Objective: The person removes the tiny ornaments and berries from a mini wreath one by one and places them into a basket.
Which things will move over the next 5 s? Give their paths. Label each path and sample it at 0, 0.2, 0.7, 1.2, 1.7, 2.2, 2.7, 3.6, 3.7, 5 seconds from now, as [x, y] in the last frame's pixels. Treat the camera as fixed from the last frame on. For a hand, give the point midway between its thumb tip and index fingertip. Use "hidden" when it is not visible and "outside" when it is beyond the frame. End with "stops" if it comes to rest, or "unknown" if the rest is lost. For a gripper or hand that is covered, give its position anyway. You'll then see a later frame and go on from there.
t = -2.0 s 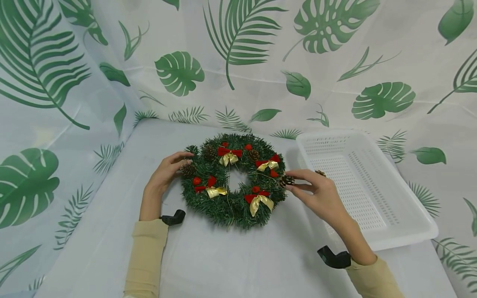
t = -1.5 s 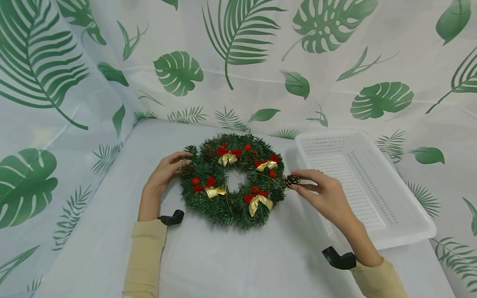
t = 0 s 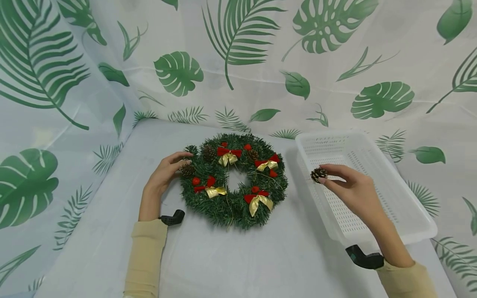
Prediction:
small pine cone: [318, 175] [323, 174] [330, 172] [334, 171] [335, 174] [333, 176] [333, 175] [332, 177] stops
right hand: [328, 174] [332, 173] [339, 171] [343, 170] [343, 172] [339, 174] stops

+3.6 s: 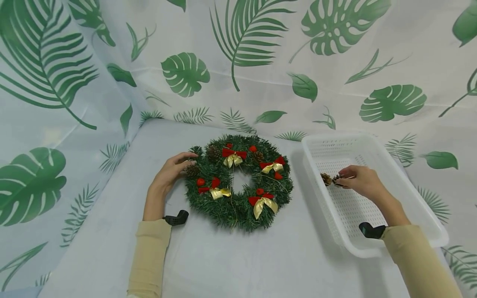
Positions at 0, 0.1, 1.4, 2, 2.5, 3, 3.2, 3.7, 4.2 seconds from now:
right hand: [345, 177] [345, 177] [345, 180] [347, 179] [346, 177] [340, 181] [340, 182] [331, 182] [321, 181]

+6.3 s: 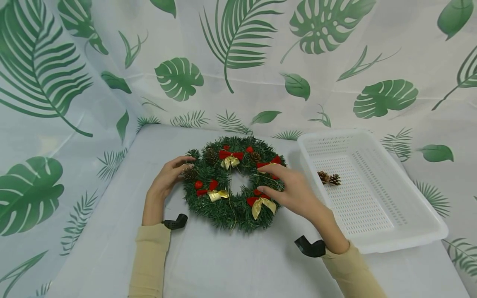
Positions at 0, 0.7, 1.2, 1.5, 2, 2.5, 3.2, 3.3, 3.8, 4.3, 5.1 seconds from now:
larger brown pine cone: [190, 175] [190, 175] [190, 175] [190, 175] [190, 175] [190, 175] [190, 175] [190, 175] [190, 175] [188, 173] [198, 169]
right hand: [266, 180] [249, 180] [239, 180] [233, 179] [221, 178] [209, 177] [197, 175] [197, 174] [194, 175] [193, 172] [201, 169]

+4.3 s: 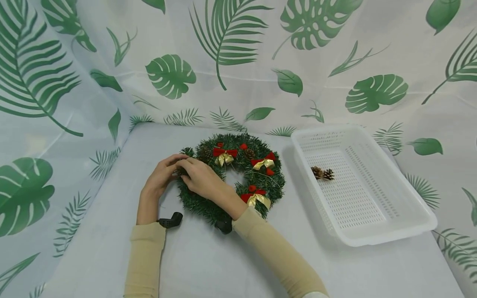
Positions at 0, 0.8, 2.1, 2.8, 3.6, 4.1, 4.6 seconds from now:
larger brown pine cone: [182, 171] [192, 167] [250, 172] [276, 176] [295, 179] [307, 177] [325, 170]
right hand: [187, 171] [195, 167] [254, 171] [280, 174] [304, 177] [317, 175] [335, 168]

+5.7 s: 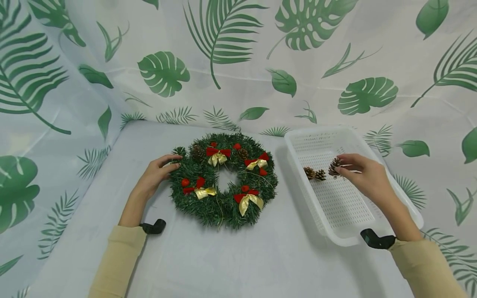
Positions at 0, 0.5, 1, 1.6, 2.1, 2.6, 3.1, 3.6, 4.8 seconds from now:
larger brown pine cone: [336, 167] [338, 167] [336, 170] [336, 173] [335, 176] stops
right hand: [344, 163] [346, 161] [342, 165] [341, 169] [339, 172] [338, 173] [339, 174] [340, 170] [323, 163]

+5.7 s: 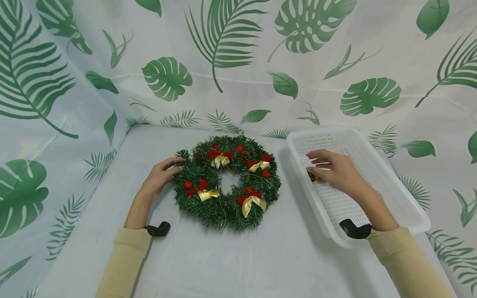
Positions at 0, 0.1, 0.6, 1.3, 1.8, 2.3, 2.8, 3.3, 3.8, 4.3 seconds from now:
right hand: [314, 163] [313, 162] [305, 160] [294, 158] [283, 157] [273, 156] [264, 156] [257, 156] [251, 155] [249, 155]

